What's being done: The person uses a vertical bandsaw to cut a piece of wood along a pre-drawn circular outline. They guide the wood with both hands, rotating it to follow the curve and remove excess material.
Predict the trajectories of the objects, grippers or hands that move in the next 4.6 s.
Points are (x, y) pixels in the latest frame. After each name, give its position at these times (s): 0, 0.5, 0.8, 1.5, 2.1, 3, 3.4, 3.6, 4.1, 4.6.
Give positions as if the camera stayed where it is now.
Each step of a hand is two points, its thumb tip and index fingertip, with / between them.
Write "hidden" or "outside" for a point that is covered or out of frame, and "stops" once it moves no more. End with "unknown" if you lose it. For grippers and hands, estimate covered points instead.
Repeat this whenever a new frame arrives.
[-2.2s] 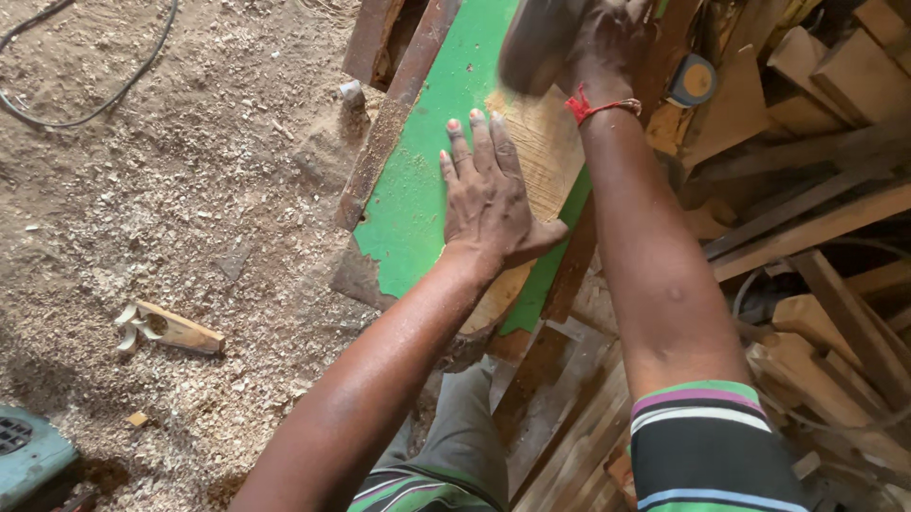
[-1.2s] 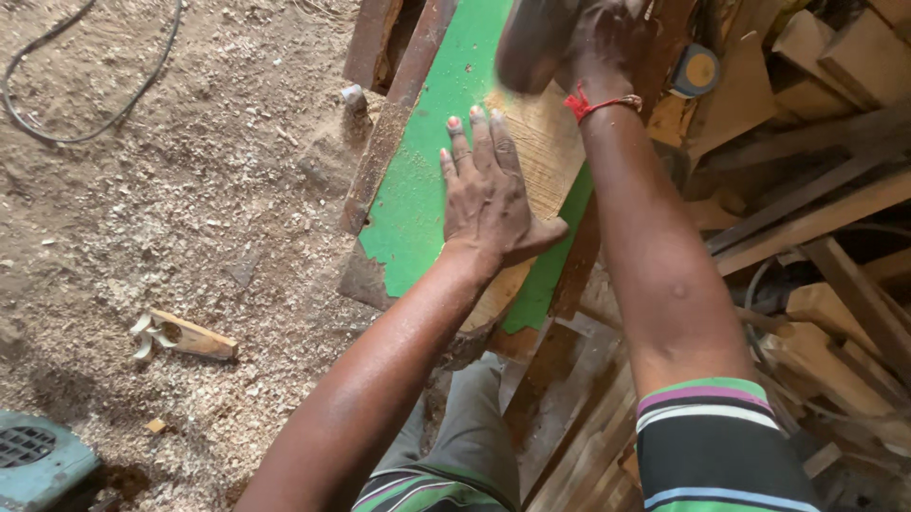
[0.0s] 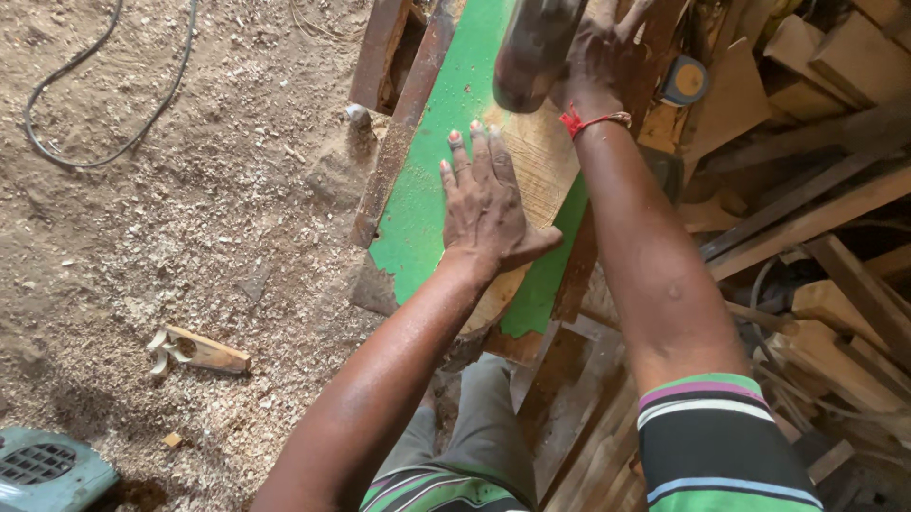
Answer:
light wooden plank: (544, 154) (541, 158) (545, 161) (544, 152) (534, 153) (529, 154) stops
left hand: (558, 236)/(486, 129) (562, 228)/(483, 125) (566, 227)/(480, 125) (556, 223)/(482, 120) (546, 229)/(484, 122) (543, 226)/(481, 118) (541, 225)/(482, 119) (541, 224)/(484, 118) (541, 223)/(484, 106) (540, 224)/(484, 119)
right hand: (568, 58)/(584, 34) (568, 44)/outside (591, 30)/outside (588, 37)/outside (560, 34)/outside (582, 33)/outside (573, 32)/outside (568, 30)/outside (555, 28)/outside (552, 29)/outside

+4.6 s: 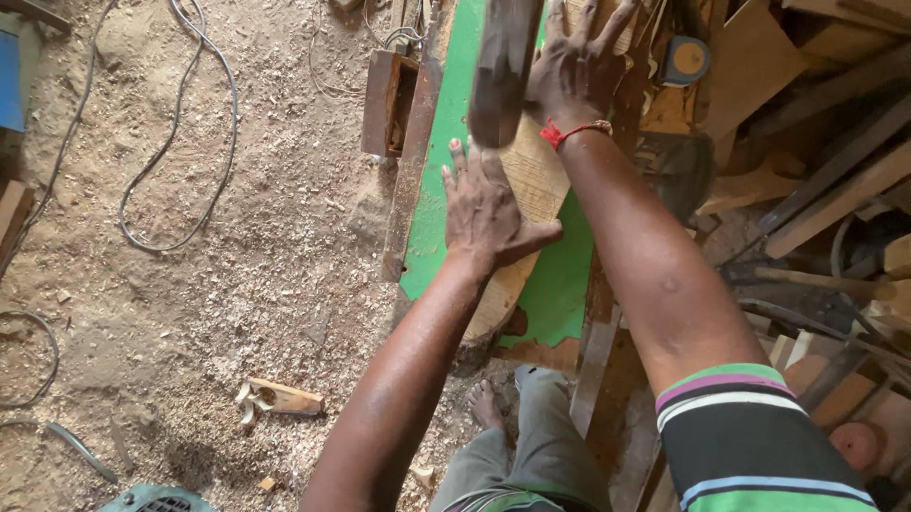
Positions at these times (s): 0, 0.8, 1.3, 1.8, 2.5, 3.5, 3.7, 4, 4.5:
left hand: (559, 229)/(487, 143) (557, 229)/(483, 142) (560, 230)/(484, 140) (559, 228)/(483, 143) (560, 227)/(479, 132) (563, 227)/(481, 128) (562, 226)/(481, 133) (563, 227)/(486, 136) (561, 225)/(482, 125)
right hand: (537, 47)/outside (536, 45)/(557, 4) (539, 39)/(557, 11) (538, 45)/(561, 30) (548, 41)/(566, 21) (541, 57)/(557, 42) (543, 57)/(559, 40) (547, 54)/(563, 32) (576, 39)/outside

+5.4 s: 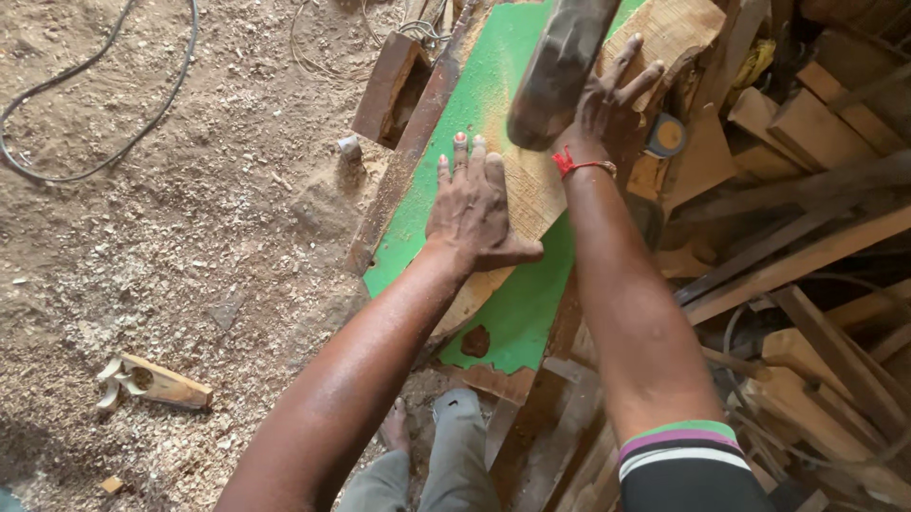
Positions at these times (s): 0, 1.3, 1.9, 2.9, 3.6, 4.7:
left hand: (541, 256)/(485, 146) (538, 251)/(489, 142) (535, 256)/(485, 143) (531, 251)/(482, 140) (526, 242)/(485, 138) (524, 242)/(485, 138)
right hand: (610, 83)/(604, 29) (614, 96)/(607, 40) (605, 89)/(603, 35) (599, 102)/(605, 37) (636, 96)/(617, 17) (612, 81)/(613, 33)

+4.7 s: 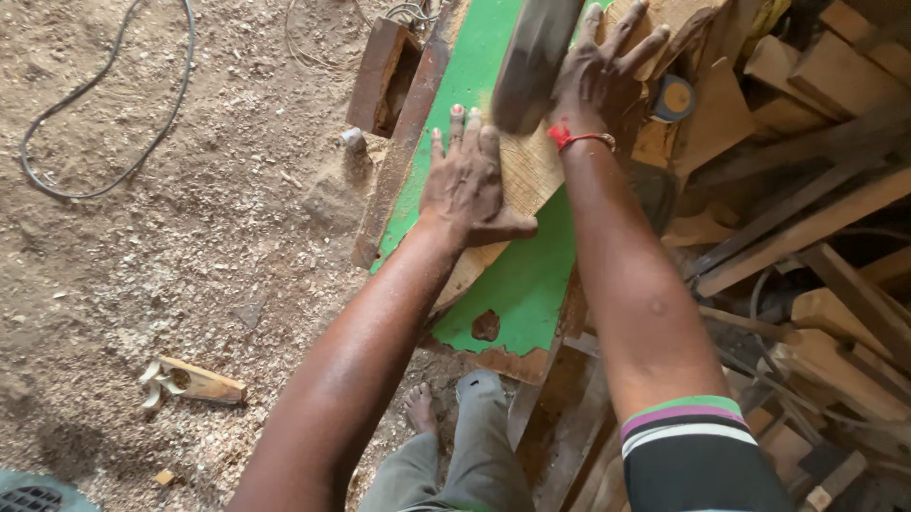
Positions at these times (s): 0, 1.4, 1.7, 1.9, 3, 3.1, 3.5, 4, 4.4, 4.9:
light wooden plank: (534, 158) (527, 157) (527, 157) (528, 161) (538, 157) (538, 155) (537, 159) (536, 163) (568, 133) (544, 139)
left hand: (530, 220)/(482, 117) (532, 235)/(479, 106) (532, 234)/(479, 103) (530, 232)/(481, 114) (536, 229)/(483, 122) (536, 230)/(483, 120) (535, 236)/(481, 111) (532, 235)/(485, 111) (526, 237)/(488, 120) (509, 229)/(479, 127)
right hand: (610, 44)/outside (585, 39)/outside (578, 41)/outside (568, 48)/(600, 7) (624, 47)/(610, 4) (614, 49)/(605, 17) (593, 53)/(593, 31) (589, 50)/(596, 22) (670, 87)/(682, 39) (842, 361)/outside

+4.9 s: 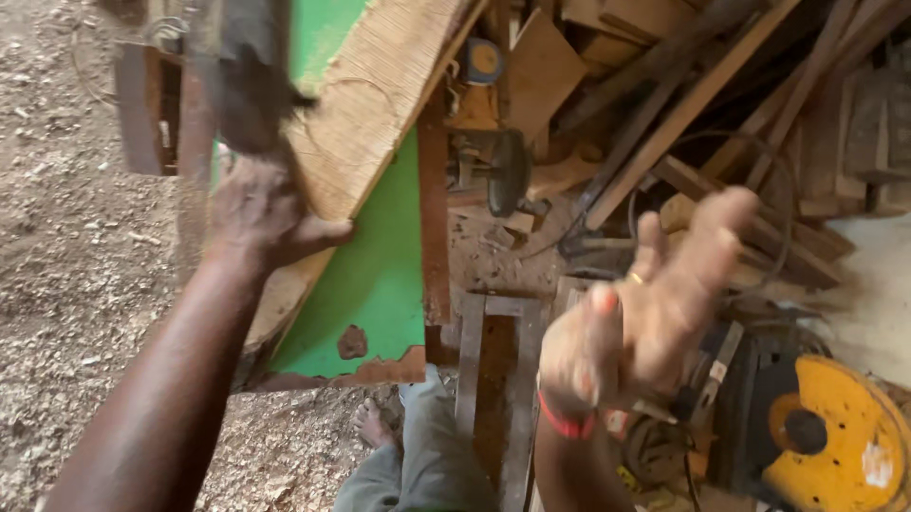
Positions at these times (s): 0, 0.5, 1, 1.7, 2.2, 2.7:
light wooden plank: (353, 128) (348, 125) (353, 139) (366, 148) stops
left hand: (350, 231)/(279, 133) (350, 231)/(285, 172) (362, 227)/(271, 111) (373, 231)/(289, 119) stops
right hand: (611, 282)/(719, 227) (604, 253)/(619, 194) (384, 81)/(380, 56) (337, 76)/(350, 25) (360, 74)/(371, 13) (345, 79)/(360, 35)

